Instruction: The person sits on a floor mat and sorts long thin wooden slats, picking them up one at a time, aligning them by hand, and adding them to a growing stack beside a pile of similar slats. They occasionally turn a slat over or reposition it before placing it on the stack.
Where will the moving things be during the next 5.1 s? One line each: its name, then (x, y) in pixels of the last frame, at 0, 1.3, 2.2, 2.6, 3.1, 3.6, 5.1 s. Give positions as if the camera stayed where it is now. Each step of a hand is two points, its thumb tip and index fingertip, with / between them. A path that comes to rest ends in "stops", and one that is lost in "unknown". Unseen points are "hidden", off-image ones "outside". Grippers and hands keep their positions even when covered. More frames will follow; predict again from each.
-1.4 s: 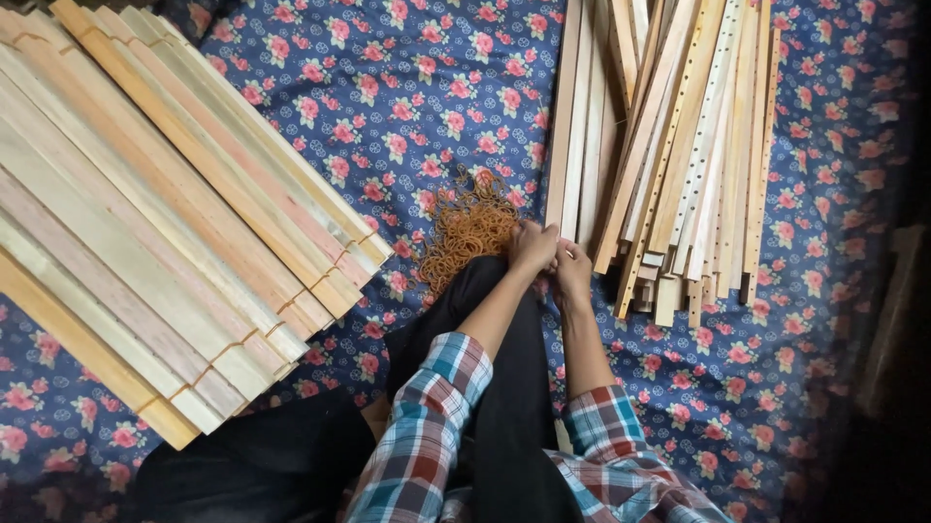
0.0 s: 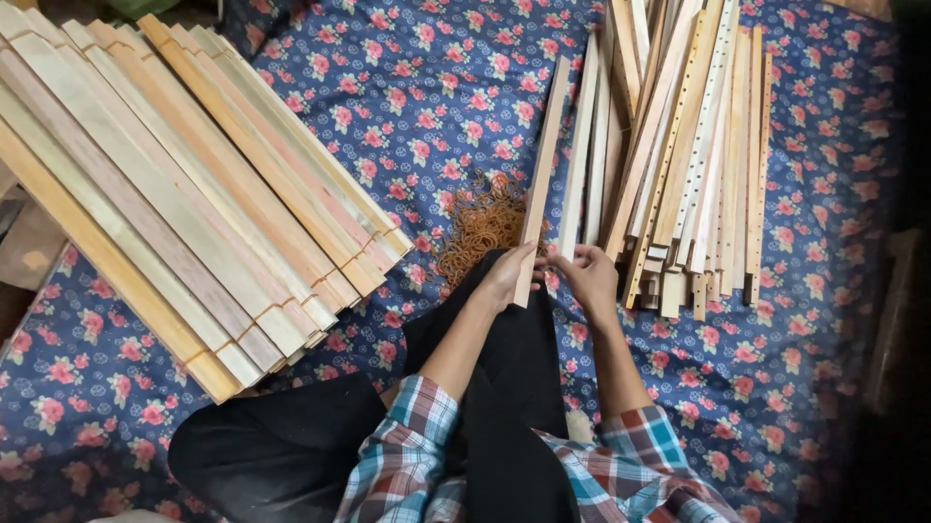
pair of wooden slats, pinkish and pale: (541, 182) (366, 382) (365, 377) (367, 379) (363, 379) (361, 395) (334, 443)
left hand: (537, 239)/(535, 248) (358, 417)/(317, 370) (409, 353)/(389, 332) (452, 298)/(429, 275) (471, 262)/(462, 268) (474, 292)/(473, 294) (454, 334)/(459, 328)
right hand: (549, 260)/(572, 256) (465, 267)/(464, 257) (480, 263)/(480, 245) (477, 266)/(478, 251) (489, 260)/(483, 254) (494, 207)/(506, 213) (477, 321)/(468, 270)

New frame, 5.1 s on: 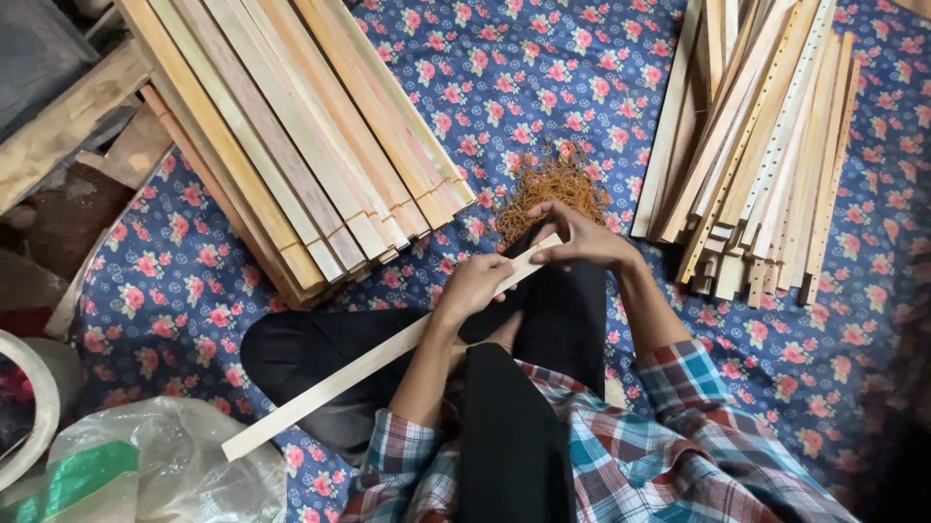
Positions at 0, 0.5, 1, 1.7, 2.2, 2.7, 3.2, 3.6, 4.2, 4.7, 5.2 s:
pair of wooden slats, pinkish and pale: (393, 349) (396, 352) (413, 355) (247, 327) (322, 165) (445, 155) (466, 144) (486, 151) (489, 252) (443, 306) (439, 323)
orange rubber band: (544, 232) (515, 257) (518, 255) (505, 308) hidden hidden hidden hidden (357, 398) (323, 430) hidden
left hand: (513, 272)/(516, 271) (492, 246)/(504, 223) (485, 243)/(493, 232) (490, 308)/(490, 303) (504, 299)/(497, 274) (505, 130)/(436, 95) (498, 125)/(476, 127) (500, 138)/(494, 149) (471, 291)/(455, 272) (448, 322)/(431, 309) (528, 238)/(514, 241)
right hand: (537, 262)/(532, 218) (526, 290)/(523, 287) (558, 263)/(560, 230) (518, 296)/(504, 273) (506, 314)/(516, 315) (513, 304)/(500, 295) (493, 319)/(488, 308) (483, 327)/(473, 311) (635, 113)/(646, 66) (582, 165)/(586, 142) (545, 206)/(550, 188)

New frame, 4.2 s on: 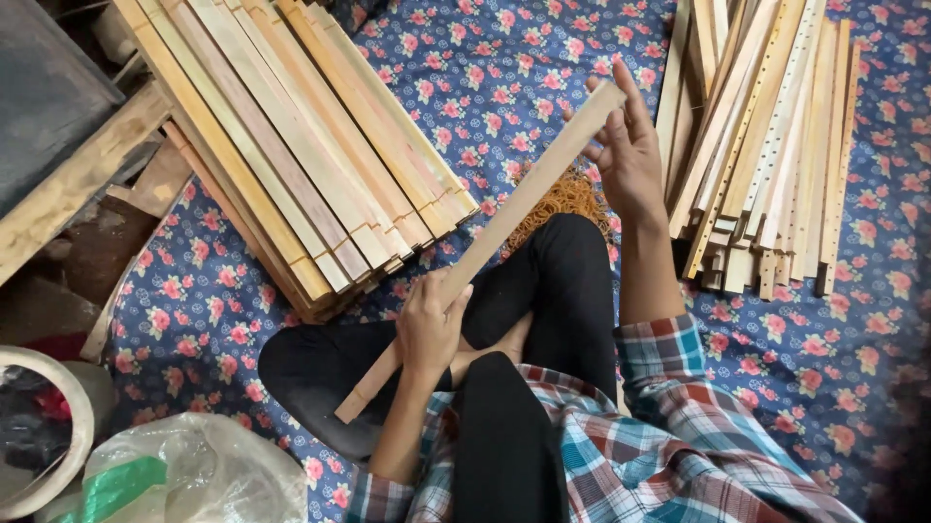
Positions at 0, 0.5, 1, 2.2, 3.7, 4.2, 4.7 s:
pair of wooden slats, pinkish and pale: (480, 251) (441, 308) (441, 326) (422, 341) (397, 361) (274, 242) (462, 132)
orange rubber band: (358, 397) (327, 431) hidden (319, 443) (258, 466) (28, 190) hidden
orange rubber band: hidden hidden hidden hidden (560, 238) (536, 296) (537, 279)
left hand: (465, 291)/(449, 273) (447, 324)/(430, 312) (524, 240)/(512, 244) (520, 247)/(516, 249) (528, 271)/(509, 283) (528, 298)/(497, 295) (521, 192)/(433, 149)
right hand: (611, 111)/(619, 66) (570, 165)/(573, 144) (538, 208)/(543, 191) (574, 203)/(584, 171) (566, 246)/(568, 209) (540, 318)/(528, 302) (536, 294)/(526, 286)

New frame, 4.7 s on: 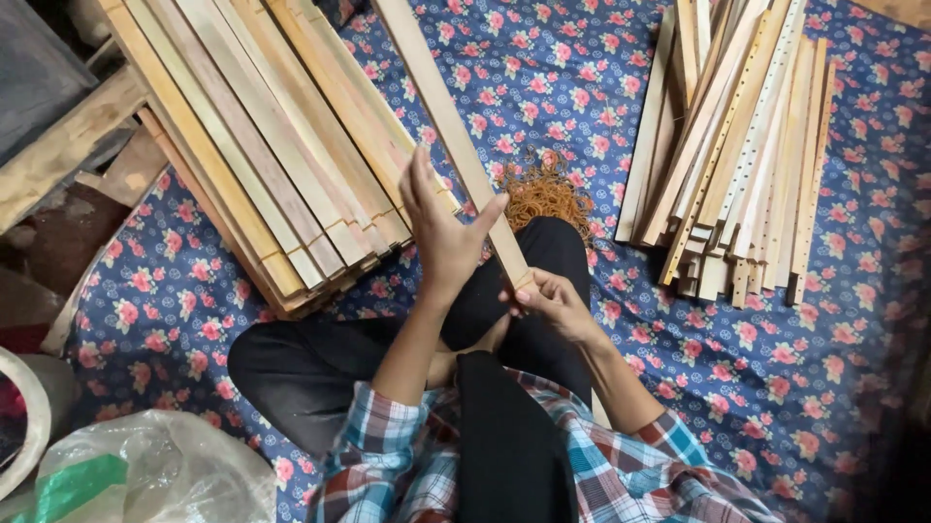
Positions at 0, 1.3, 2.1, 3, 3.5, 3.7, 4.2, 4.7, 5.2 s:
pair of wooden slats, pinkish and pale: (451, 131) (501, 147) (429, 90) (394, 65) (394, 63) (395, 66) (402, 80) stops
pair of pale cream wooden slats: (646, 123) (646, 123) (646, 123) (646, 123) (646, 123) (646, 123) (646, 123) (625, 115) (578, 139)
orange rubber band: hidden hidden outside (353, 7) (356, 9) (353, 12) (344, 3) stops
orange rubber band: (521, 280) hidden hidden hidden hidden hidden (457, 159) stops
left hand: (507, 192)/(420, 146) (522, 262)/(508, 222) (497, 213)/(473, 192) (477, 144)/(442, 135) (477, 152)/(448, 144) (490, 158)/(461, 131) (585, 225)/(591, 224) (591, 203)/(585, 197) (575, 198)/(572, 192)
right hand: (519, 294)/(510, 286) (499, 295)/(494, 294) (473, 243)/(482, 226) (464, 157)/(467, 147) (479, 155)/(479, 144) (508, 172)/(510, 161) (612, 238)/(624, 247) (604, 215)/(607, 222) (604, 231)/(609, 230)

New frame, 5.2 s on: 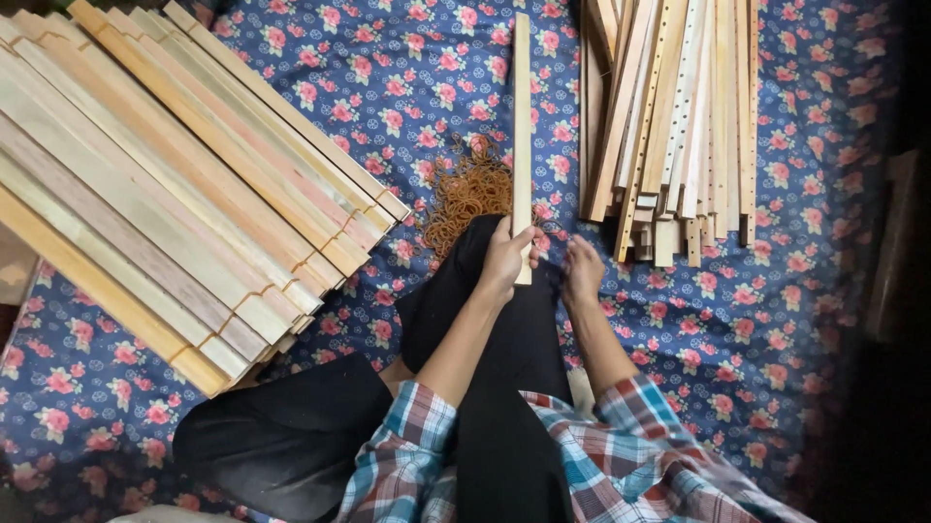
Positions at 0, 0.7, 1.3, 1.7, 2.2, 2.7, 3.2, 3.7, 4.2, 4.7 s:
pair of pale cream wooden slats: (522, 150) (491, 178) (495, 179) (510, 180) (483, 221) (401, 333) (382, 357) stops
thin brown wooden slat: hidden (579, 98) (574, 121) stops
left hand: (532, 228)/(527, 217) (503, 256)/(496, 243) (505, 267)/(497, 244) (537, 262)/(519, 254) (444, 364)/(445, 333) (309, 480)/(284, 444) (464, 297)/(438, 267) (461, 292)/(442, 266) (463, 260)/(454, 248) (466, 257)/(475, 261)
right hand: (569, 240)/(574, 235) (567, 200)/(582, 220) (546, 255)/(554, 257) (506, 320)/(530, 313) (536, 166)/(519, 162) (471, 243)/(474, 218) (477, 251)/(506, 224) (476, 249)/(500, 229) (472, 249)/(499, 231) (468, 258)/(484, 242)

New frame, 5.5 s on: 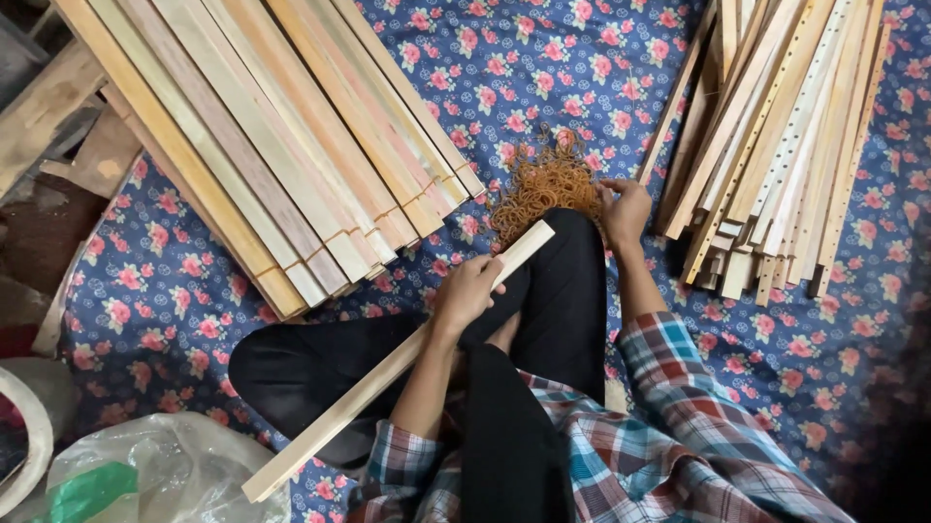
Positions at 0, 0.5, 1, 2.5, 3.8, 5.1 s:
pair of pale cream wooden slats: (399, 360) (405, 363) (403, 369) (407, 378) (311, 214) (421, 301)
orange rubber band: (601, 186) hidden hidden (512, 269) (499, 330) (273, 466)
left hand: (501, 267)/(502, 274) (503, 281)/(507, 279) (497, 282)/(500, 280) (469, 284)/(481, 280) (492, 321)/(470, 308) (450, 305)/(451, 250)
right hand: (600, 187)/(602, 182) (510, 271)/(513, 270) (512, 273)/(508, 273) (558, 287)/(560, 250) (498, 347)/(484, 330) (588, 176)/(615, 123)

